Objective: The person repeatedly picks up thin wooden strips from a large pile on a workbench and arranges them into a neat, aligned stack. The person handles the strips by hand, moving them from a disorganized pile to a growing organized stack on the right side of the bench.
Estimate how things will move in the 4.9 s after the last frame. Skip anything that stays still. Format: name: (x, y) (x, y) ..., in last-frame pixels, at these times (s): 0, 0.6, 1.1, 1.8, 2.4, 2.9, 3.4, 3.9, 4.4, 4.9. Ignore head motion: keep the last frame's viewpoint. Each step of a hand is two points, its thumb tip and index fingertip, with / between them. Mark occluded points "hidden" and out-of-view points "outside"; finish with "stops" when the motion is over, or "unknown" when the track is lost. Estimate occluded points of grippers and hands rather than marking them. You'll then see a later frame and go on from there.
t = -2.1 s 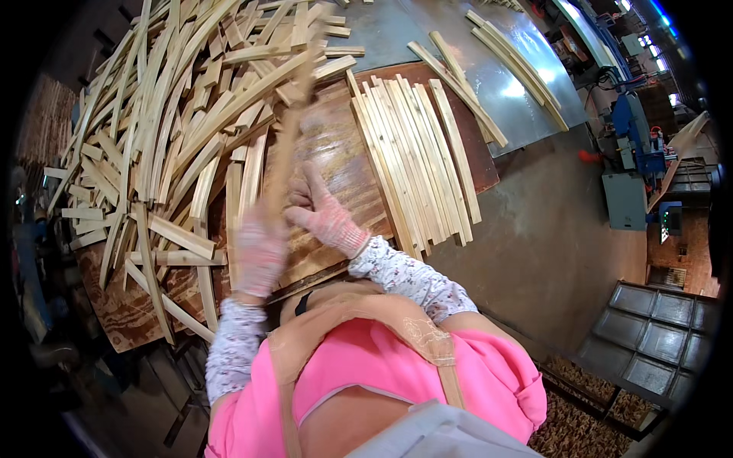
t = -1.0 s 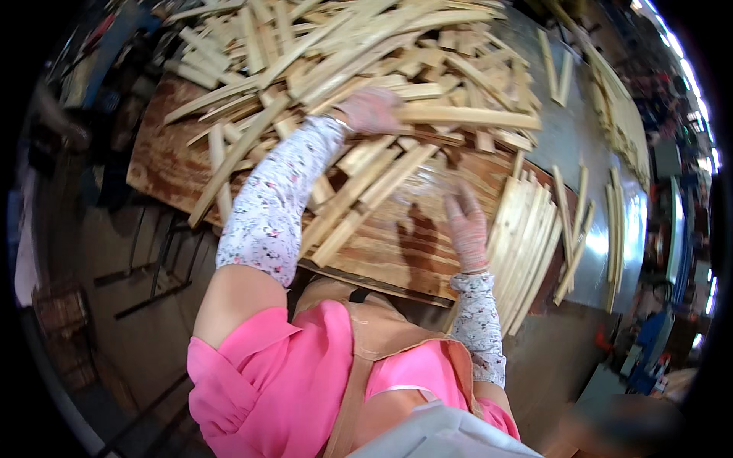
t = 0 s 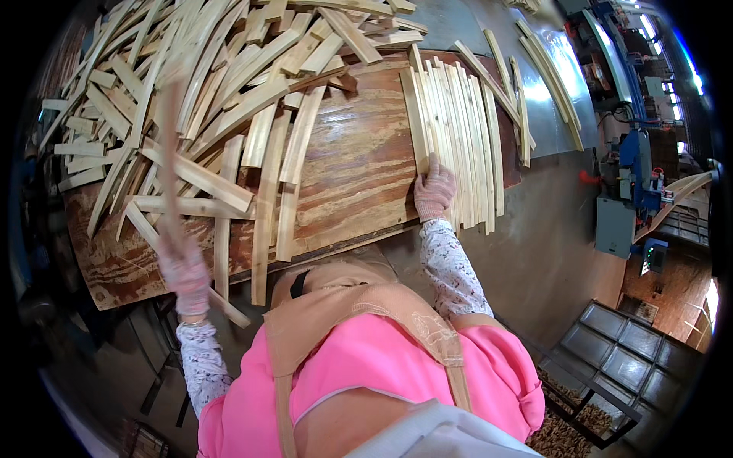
thin wooden strip: (417, 132) (418, 151) (418, 151) (418, 151) hidden hidden hidden hidden hidden hidden
thin wooden strip: (172, 160) (489, 137) (476, 153) (472, 158) (447, 157) (465, 161) (456, 149) (454, 154) (352, 211) (195, 364)
left hand: (192, 237)/(162, 218) (421, 177)/(397, 162) (417, 179)/(385, 167) (406, 180)/(392, 166) (415, 183)/(408, 164) (407, 197)/(397, 182) (418, 198)/(404, 173) (441, 180)/(459, 159) (327, 212)/(325, 194) (195, 356)/(198, 357)
right hand: (422, 175)/(434, 154) (489, 159)/(495, 156) (478, 149)/(487, 134) (480, 166)/(478, 159) (449, 183)/(450, 176) (469, 180)/(471, 173) (438, 180)/(461, 157) (463, 206)/(466, 185) (468, 173)/(467, 161) (380, 119)/(381, 94)

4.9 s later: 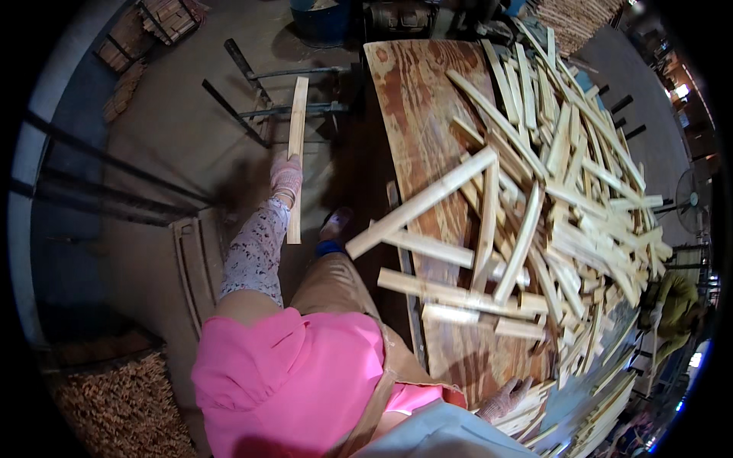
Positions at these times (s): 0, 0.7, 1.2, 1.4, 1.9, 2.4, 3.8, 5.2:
thin wooden strip: (297, 155) (355, 99) stops
thin wooden strip: (421, 200) (421, 200) (452, 195) (477, 205) (505, 264) (451, 400) (480, 399) hidden
thin wooden strip: (487, 223) (487, 223) (487, 223) (487, 223) (512, 248) (470, 407) (483, 405) hidden
thin wooden strip: (475, 206) (475, 206) (475, 206) (475, 206) (474, 221) (465, 248) (516, 342) hidden
thin wooden strip: (447, 252) (447, 252) (447, 252) (447, 252) (447, 252) (456, 258) (528, 370) hidden
left hand: (298, 153)/(291, 152) (353, 97)/(356, 96) (340, 164)/(346, 165) (391, 185)/(402, 181) (479, 203)/(491, 209) (415, 230)/(431, 213) (466, 337)/(495, 318) (446, 394)/(464, 376)
right hand: (515, 380)/(529, 378) (452, 274)/(469, 273) (413, 214)/(444, 226) (428, 230)/(461, 241) (492, 275)/(515, 266) (431, 397)/(441, 403) (473, 373)/(482, 378) (543, 371)/(548, 370)

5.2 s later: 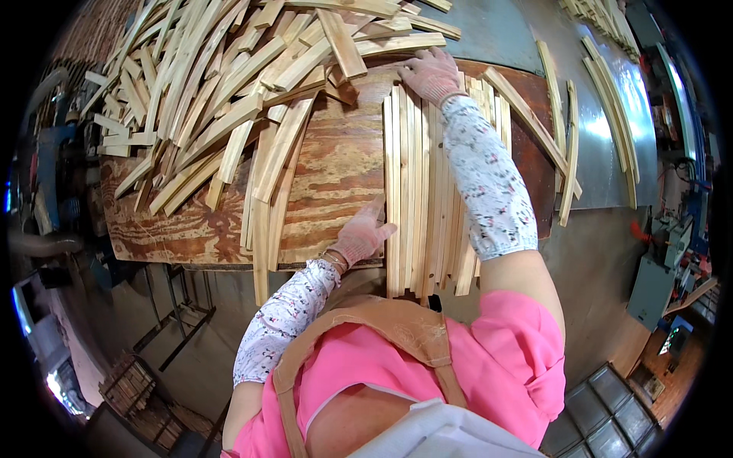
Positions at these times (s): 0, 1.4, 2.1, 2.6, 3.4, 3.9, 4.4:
long wooden strip: (261, 223) (261, 223) (261, 223) (261, 223) (269, 221) (251, 245) (388, 191)
thin wooden strip: (279, 200) hidden hidden (266, 211) (374, 194) (397, 181) hidden
thin wooden strip: hidden (124, 301) (148, 265) (167, 266) stops
thin wooden strip: (250, 195) (250, 195) (250, 195) (250, 195) (250, 195) (250, 195) (259, 182)
left hand: (392, 229)/(379, 194) (180, 300)/(183, 289) (168, 263)/(174, 264) (187, 272)/(191, 270) (302, 239)/(300, 205) (264, 273)/(265, 240) (263, 227)/(251, 202)
right hand: (401, 70)/(411, 58) (196, 246)/(182, 215) (191, 290)/(193, 271) (241, 240)/(250, 223) (365, 259)/(381, 247) (336, 211)/(350, 192) (388, 201)/(403, 180)

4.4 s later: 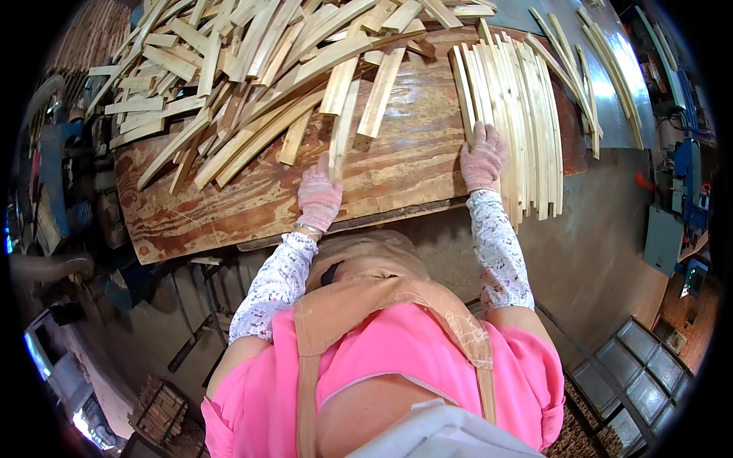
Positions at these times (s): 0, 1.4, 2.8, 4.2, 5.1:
thin wooden strip: (342, 132) (398, 213) (577, 45) hidden hidden
long wooden strip: (266, 137) (296, 146) (440, 56) (544, 133) (544, 133)
thin wooden strip: hidden hidden hidden (394, 130) (478, 125)
thin wooden strip: hidden hidden hidden (307, 142) (379, 97)
left hand: (342, 184)/(324, 160) (269, 203)/(258, 183) (441, 130)/(428, 119) (397, 188)/(393, 172) (259, 114)/(266, 83)
right hand: (466, 144)/(480, 122) (439, 280)/(447, 257) (572, 95)/(582, 85) (386, 122)/(389, 118) (413, 150)/(420, 130)

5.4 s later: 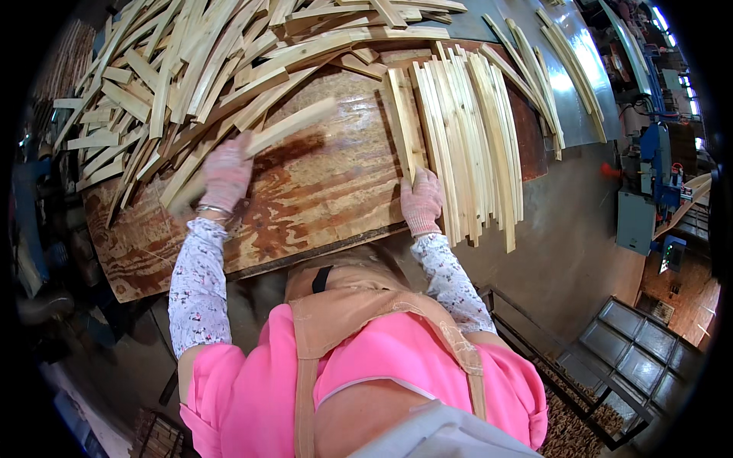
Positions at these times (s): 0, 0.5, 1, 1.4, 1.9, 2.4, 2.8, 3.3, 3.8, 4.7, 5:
thin wooden strip: (403, 124) (362, 170) (406, 165) (411, 150) (425, 147) (454, 141) hidden hidden hidden hidden hidden
thin wooden strip: (258, 143) (353, 169) (398, 168) (400, 150) (418, 159) (418, 159) hidden hidden hidden hidden hidden
long wooden strip: hidden hidden hidden hidden hidden hidden (334, 42) outside (324, 115) (305, 141) (301, 209)
left hand: (251, 156)/(246, 134) (371, 162)/(338, 142) (404, 159)/(377, 140) (397, 153)/(392, 144) (398, 154)/(401, 150) (368, 97)/(375, 78) (342, 71)/(353, 56) outside (275, 36)/(295, 25) (227, 105)/(201, 99) (232, 248)/(220, 231)
right hand: (403, 180)/(417, 166) (370, 191)/(372, 175) (423, 193)/(420, 168) (410, 199)/(421, 173) (442, 192)/(446, 179) (411, 183)/(415, 160) (424, 178)/(428, 157) (420, 180)/(427, 157) (368, 155)/(366, 139) (399, 204)/(386, 185) (385, 168)/(369, 165)

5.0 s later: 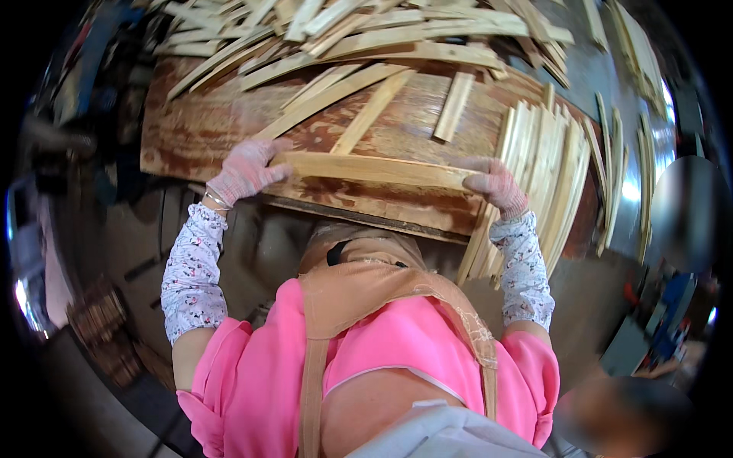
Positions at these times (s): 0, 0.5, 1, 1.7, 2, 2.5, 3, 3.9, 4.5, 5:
long wooden strip: (372, 171) (213, 144) (308, 62) (615, 170) (621, 173) stops
thin wooden strip: hidden hidden hidden hidden hidden hidden (371, 12) (494, 152) (497, 173) hidden
thin wooden strip: hidden hidden hidden hidden hidden (434, 51) (434, 51) (446, 53) (494, 155) (490, 166)
thin wooden strip: hidden hidden hidden hidden hidden hidden hidden (454, 43) (440, 45) (471, 89)
left hand: (287, 171)/(283, 150) (225, 193)/(230, 193) (307, 133)/(313, 124) (409, 187)/(410, 179) (407, 184)/(405, 175) (395, 121)/(391, 94) (356, 34)/(352, 20) (414, 65)/(413, 43) (402, 62)/(401, 44) (492, 108)/(464, 91)
right hand: (465, 175)/(451, 165) (354, 140)/(353, 138) (311, 130)/(320, 115) (593, 214)/(598, 214) (590, 176)/(590, 178) (595, 136)/(598, 138) (450, 141)/(456, 124) (476, 180)/(499, 167) (470, 210)/(494, 202) (456, 161)/(475, 152)

